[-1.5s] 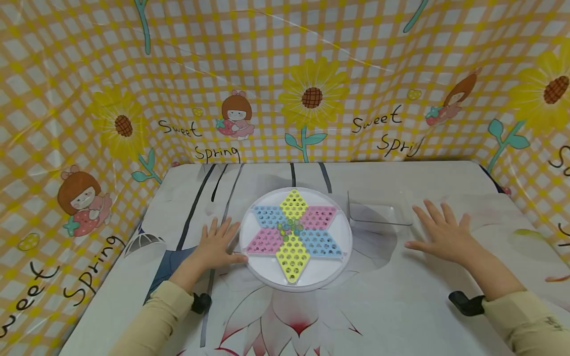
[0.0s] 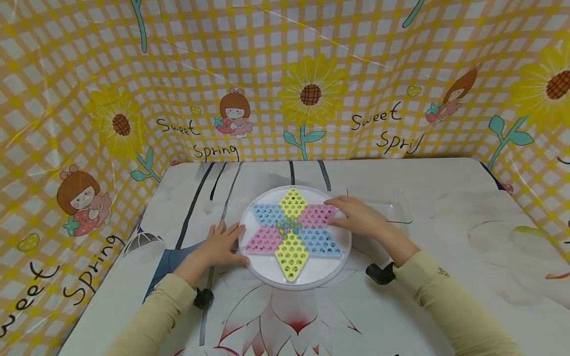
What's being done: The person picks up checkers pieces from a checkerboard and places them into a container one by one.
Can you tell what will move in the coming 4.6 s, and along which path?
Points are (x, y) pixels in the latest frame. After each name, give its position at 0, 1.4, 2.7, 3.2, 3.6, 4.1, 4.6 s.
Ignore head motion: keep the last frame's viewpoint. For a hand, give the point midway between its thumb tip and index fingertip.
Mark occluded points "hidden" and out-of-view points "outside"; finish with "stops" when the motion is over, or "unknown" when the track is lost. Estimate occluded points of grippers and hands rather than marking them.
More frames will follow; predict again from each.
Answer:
yellow glass marble: hidden (296, 223) (295, 222) (304, 210) (316, 204) (334, 193) (351, 189)
right hand: (340, 212) (313, 227) (314, 225) (321, 214) (332, 204) (349, 196) (364, 191)

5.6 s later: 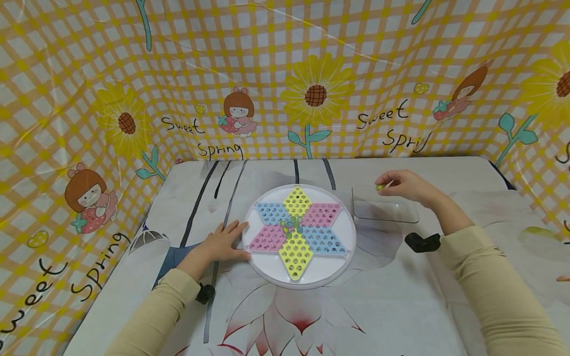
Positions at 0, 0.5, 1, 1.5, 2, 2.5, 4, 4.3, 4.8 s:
yellow glass marble: (379, 188) (388, 194) (360, 220) stops
right hand: (390, 189) (398, 194) (399, 195) (380, 193) (352, 198) (334, 206) (313, 228) (312, 230) (312, 235)

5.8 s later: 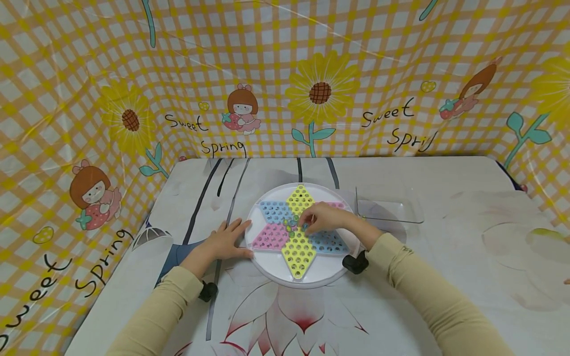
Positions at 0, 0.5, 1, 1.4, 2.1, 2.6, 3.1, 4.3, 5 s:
blue glass marble: (305, 225) (313, 217) (326, 208) (341, 200) (365, 192) (379, 192) (390, 198) (360, 210) (360, 210)
right hand: (319, 229) (327, 220) (339, 210) (352, 204) (375, 195) (390, 195) (399, 199) (393, 198) (361, 199)

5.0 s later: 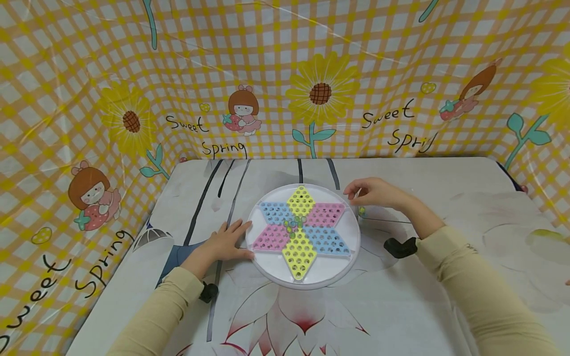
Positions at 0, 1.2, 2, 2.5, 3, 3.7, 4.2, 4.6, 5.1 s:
blue glass marble: hidden hidden (302, 221) (302, 221) (304, 220) (306, 219) (311, 216) (321, 210) (337, 202)
right hand: (362, 200) (326, 210) (319, 219) (318, 221) (320, 223) (322, 222) (327, 218) (335, 213) (351, 204)

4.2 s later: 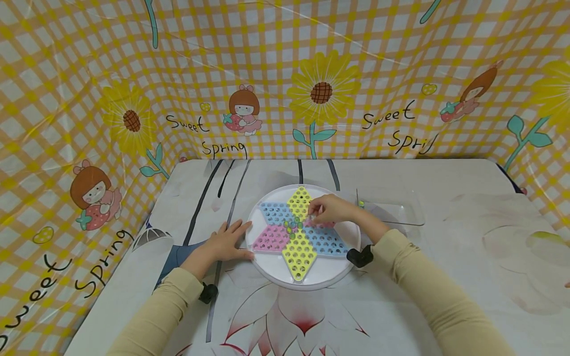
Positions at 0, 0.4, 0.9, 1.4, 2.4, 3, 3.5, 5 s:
blue glass marble: (311, 217) (321, 211) (337, 203) (353, 195) (390, 196) (403, 202) (362, 213) (362, 213)
right hand: (327, 218) (335, 213) (351, 205) (366, 197) (401, 198) (413, 203) (414, 204) (376, 199)

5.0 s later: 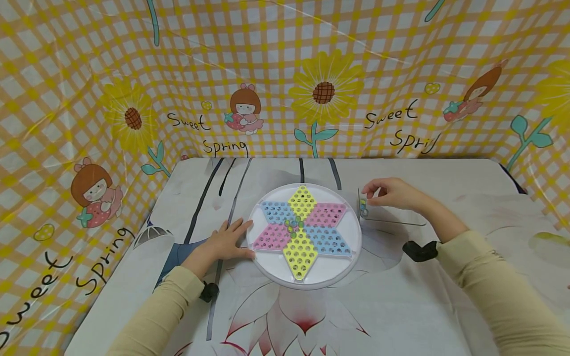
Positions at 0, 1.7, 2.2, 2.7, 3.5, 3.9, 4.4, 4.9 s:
yellow glass marble: (300, 224) (300, 224) (300, 224) (300, 224) (300, 226) (300, 226) (304, 222) (309, 215)
right hand: (378, 198) (325, 214) (319, 221) (316, 226) (316, 230) (317, 230) (318, 225) (323, 218)

